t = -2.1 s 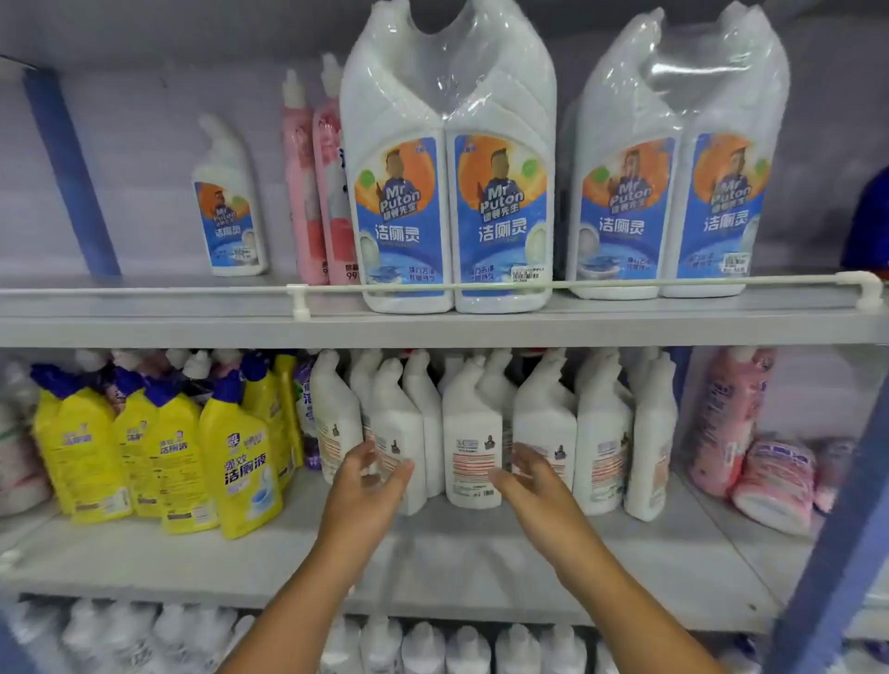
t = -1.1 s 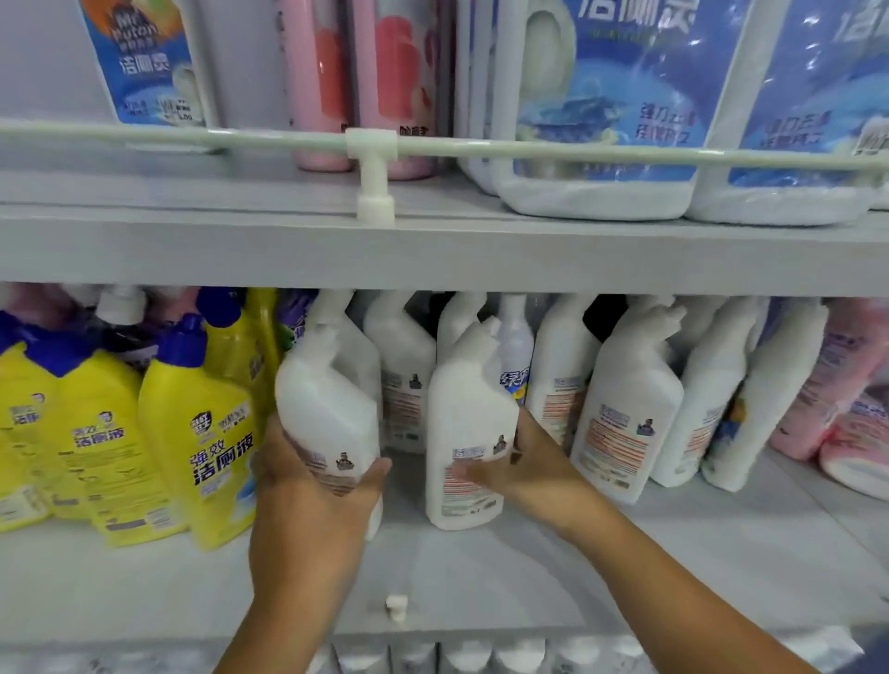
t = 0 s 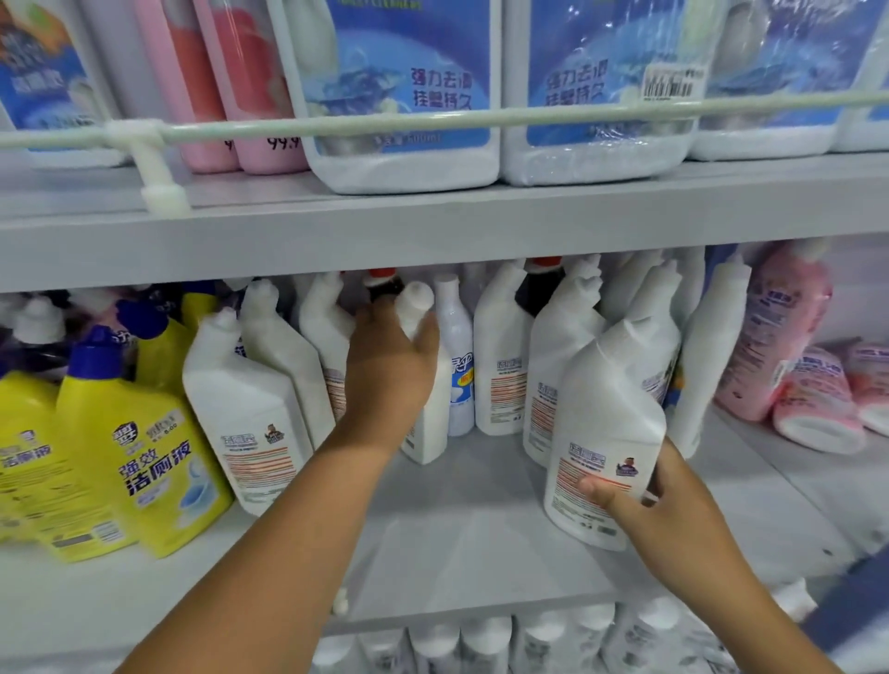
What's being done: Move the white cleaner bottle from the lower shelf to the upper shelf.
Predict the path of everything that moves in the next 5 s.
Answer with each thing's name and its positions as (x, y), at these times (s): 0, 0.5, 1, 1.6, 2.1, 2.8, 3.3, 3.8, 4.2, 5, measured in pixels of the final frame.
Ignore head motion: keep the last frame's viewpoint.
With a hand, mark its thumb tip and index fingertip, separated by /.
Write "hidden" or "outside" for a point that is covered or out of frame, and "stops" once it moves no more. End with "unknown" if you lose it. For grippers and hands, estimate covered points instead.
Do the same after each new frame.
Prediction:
white angled-neck cleaner bottle: (603, 442) (468, 443) (316, 435) (326, 443) (330, 438) (292, 430) stops
white angled-neck cleaner bottle: (425, 378) (308, 470) (213, 479) (185, 485) stops
white angled-neck cleaner bottle: (501, 350) (501, 350) (501, 350) (501, 350) (501, 350) (501, 350) (501, 350) (509, 357) (470, 385) (463, 357)
white angled-neck cleaner bottle: (558, 364) (558, 364) (558, 364) (558, 364) (558, 364) (558, 364) (558, 364) (558, 364) (558, 364) (581, 379)
blue spray bottle with red trigger: (382, 288) (382, 288) (382, 288) (395, 352) (393, 360) (468, 443) (676, 453) (732, 428) (720, 423) (728, 417)
left hand: (429, 314)/(399, 310) (287, 381)/(270, 366) (182, 390)/(152, 376) (315, 360)/(254, 311) (298, 354)/(276, 326) (383, 380)/(364, 349) (624, 424)/(619, 404) (535, 315)/(498, 305) (465, 342)/(435, 323) (609, 382)/(557, 332)
right hand: (583, 485)/(602, 438) (461, 496)/(466, 437) (317, 492)/(322, 423) (358, 284)/(379, 276) (340, 289)/(383, 277) (437, 365)/(456, 365) (647, 421)/(665, 378) (706, 397)/(737, 353) (708, 397)/(728, 348) (724, 389)/(736, 338)

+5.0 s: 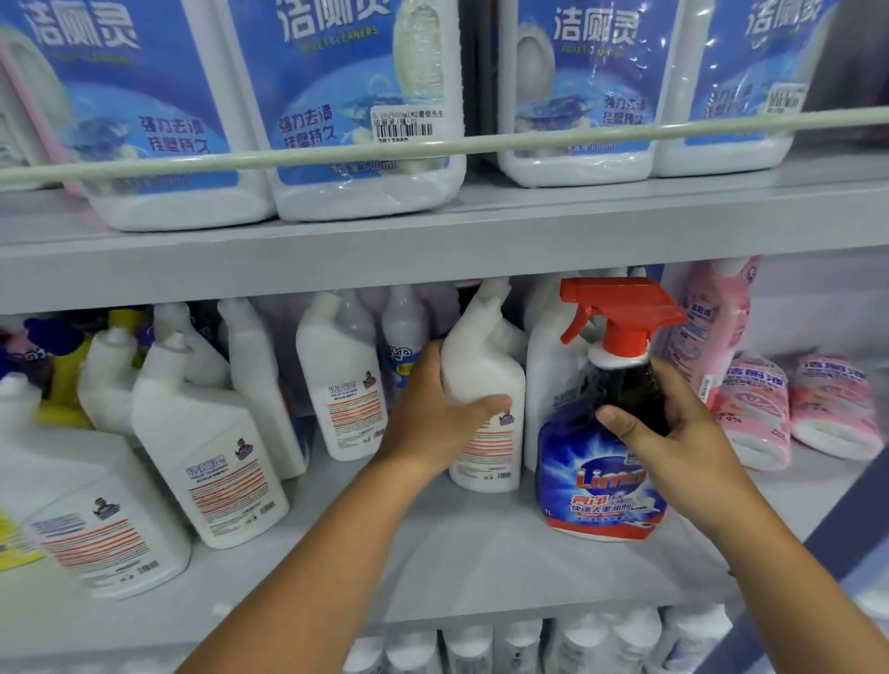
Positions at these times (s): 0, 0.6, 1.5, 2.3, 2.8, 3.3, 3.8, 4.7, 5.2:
white angled-neck cleaner bottle: (485, 396) (316, 401) (287, 406) (287, 406) (287, 406) (287, 406) hidden hidden hidden
white angled-neck cleaner bottle: (513, 341) (513, 341) (379, 425) (337, 419) (337, 419) (337, 419) (337, 419) hidden hidden
blue spray bottle with red trigger: (607, 438) (612, 440) (631, 442) (634, 447) (636, 444) (680, 533) outside outside outside
blue spray bottle with red trigger: (467, 293) (467, 293) (467, 293) (489, 359) (476, 441) (489, 582) outside outside outside
left hand: (509, 400)/(466, 349) (346, 400)/(276, 356) (396, 396)/(353, 378) (512, 298)/(474, 299) (501, 379)/(457, 373) (518, 523)/(480, 515) outside outside outside
right hand: (604, 409)/(619, 357) (606, 408)/(626, 362) (621, 413)/(644, 362) (619, 413)/(648, 362) (619, 410)/(651, 363) (662, 510)/(694, 456) outside outside outside

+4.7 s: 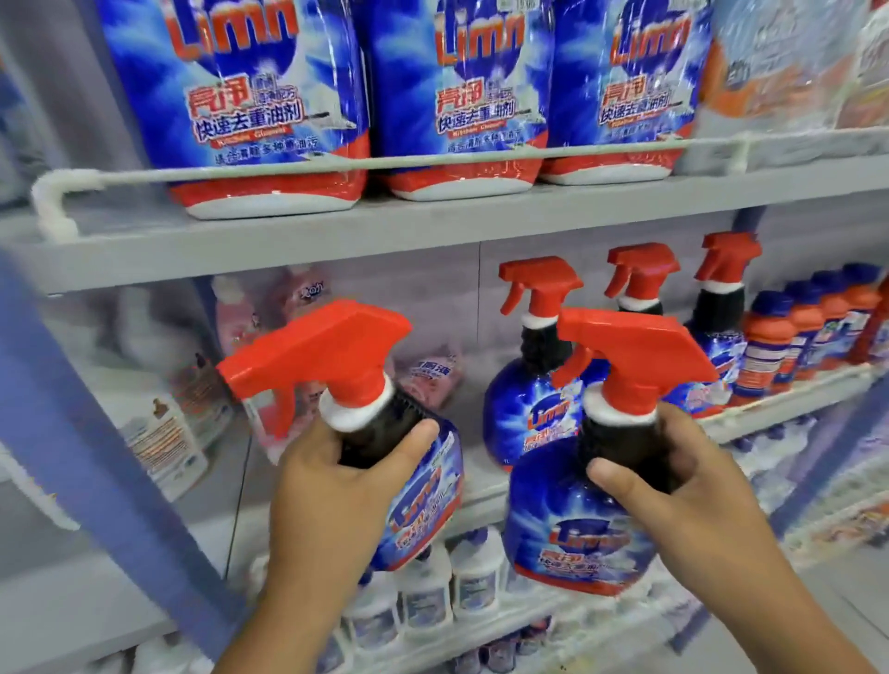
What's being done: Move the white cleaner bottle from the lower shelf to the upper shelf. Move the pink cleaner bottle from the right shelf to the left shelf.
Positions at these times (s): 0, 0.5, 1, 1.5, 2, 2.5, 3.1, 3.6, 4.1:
blue spray bottle with red trigger: (594, 486) (571, 398) (515, 363) (520, 349) (529, 350) stops
blue spray bottle with red trigger: (396, 459) (430, 405) (421, 419) (472, 404) (481, 394) stops
pink cleaner bottle: (314, 424) (314, 424) (314, 424) (314, 424) (353, 392) (354, 427) (293, 391) (275, 405) (270, 410)
pink cleaner bottle: (428, 379) (428, 379) (428, 379) (428, 379) (428, 379) (428, 379) (424, 399) (379, 387) (371, 376)
left hand: (430, 434)/(401, 434) (456, 358)/(432, 360) (453, 370)/(426, 376) (490, 358)/(464, 352) (361, 382)/(349, 363) (371, 410)/(351, 428) (333, 401)/(272, 398) (323, 421)/(249, 408) (317, 428)/(243, 412)
right hand: (588, 468)/(600, 421) (564, 369)/(568, 332) (501, 339)/(520, 306) (499, 323)/(519, 311) (527, 358)/(538, 330) (353, 405)/(368, 369) (384, 394)/(402, 382) (343, 406)/(388, 359) (337, 431)/(401, 354)

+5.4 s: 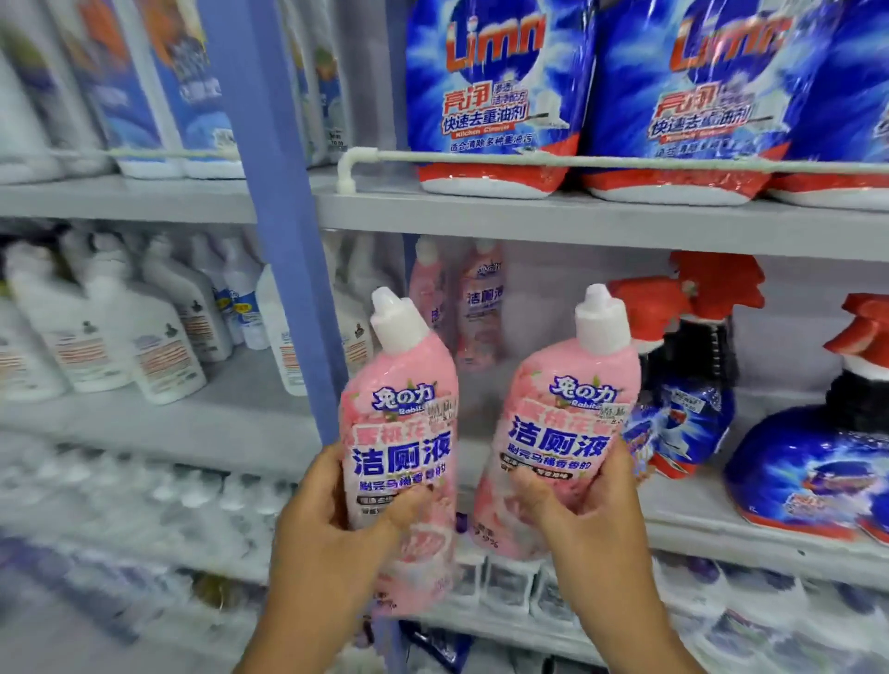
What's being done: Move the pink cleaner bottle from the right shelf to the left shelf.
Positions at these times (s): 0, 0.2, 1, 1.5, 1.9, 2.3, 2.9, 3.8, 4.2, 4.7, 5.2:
pink cleaner bottle: (400, 459) (304, 513) (149, 378) (238, 307) stops
pink cleaner bottle: (558, 431) (502, 485) (231, 392) (251, 344) (236, 336) (246, 338) stops
pink cleaner bottle: (428, 292) (428, 292) (428, 292) (428, 292) (428, 292) (428, 292) (428, 292) (416, 314) (429, 350) (364, 438) (112, 394)
pink cleaner bottle: (482, 303) (482, 303) (482, 303) (482, 303) (482, 303) (482, 303) (482, 303) (491, 323) (495, 363) (495, 442) (148, 440)
left hand: (425, 501)/(396, 448) (331, 537)/(306, 502) (164, 393)/(131, 379) (242, 325)/(220, 313) (215, 333)/(213, 326) (204, 428)/(225, 412) (446, 380)/(424, 362) (432, 340)/(410, 326) (444, 378)/(429, 356) (404, 488)/(369, 453) (137, 423)/(117, 406)
right hand: (513, 481)/(552, 425) (467, 546)/(499, 472) (210, 427)/(251, 387) (234, 374)/(275, 338) (220, 372)/(260, 343) (204, 441)/(281, 420) (464, 375)/(483, 370) (465, 330)/(508, 315) (459, 390)/(494, 353) (453, 521)/(486, 401) (101, 514)/(155, 407)

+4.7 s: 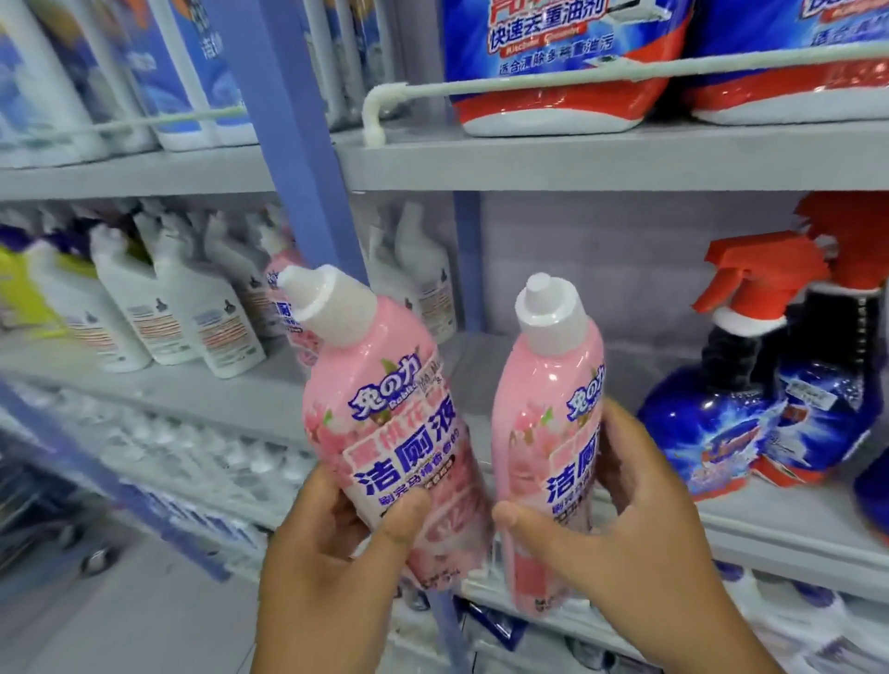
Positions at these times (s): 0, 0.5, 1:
pink cleaner bottle: (396, 431) (179, 370) (233, 303)
pink cleaner bottle: (550, 445) (183, 415) (199, 341)
left hand: (442, 489)/(401, 450) (194, 397)/(177, 380) (229, 323)/(221, 304)
right hand: (497, 536)/(541, 392) (154, 488)/(201, 385) (175, 373)/(234, 315)

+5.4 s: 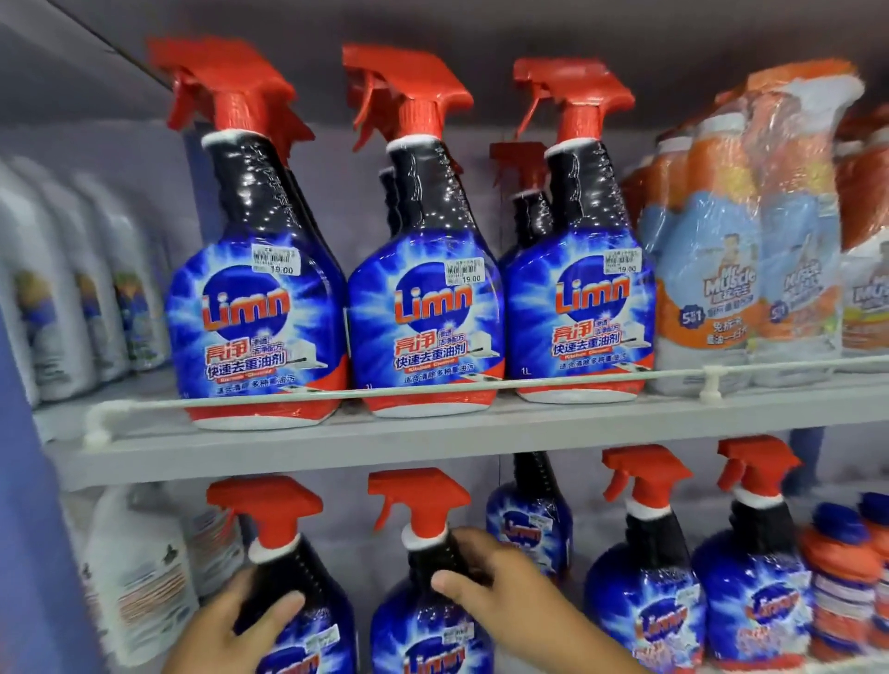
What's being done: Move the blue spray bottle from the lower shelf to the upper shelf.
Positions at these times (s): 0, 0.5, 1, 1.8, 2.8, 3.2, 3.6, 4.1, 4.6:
blue spray bottle with red trigger: (428, 611) (410, 613) (410, 613) (410, 613) (410, 613) (410, 613) (408, 618) (423, 616) (423, 618)
blue spray bottle with red trigger: hidden (289, 598) (292, 614) (300, 625) (274, 621) (264, 623) stops
blue spray bottle with red trigger: (531, 517) (527, 525) (525, 580) (525, 592) (514, 591) (525, 589) (534, 603) stops
right hand: (434, 580)/(429, 545) (517, 476)/(525, 477) (511, 535)/(513, 509) (533, 585)/(550, 583) (473, 579)/(468, 565) (507, 543)/(517, 524) (519, 560)/(523, 534) stops

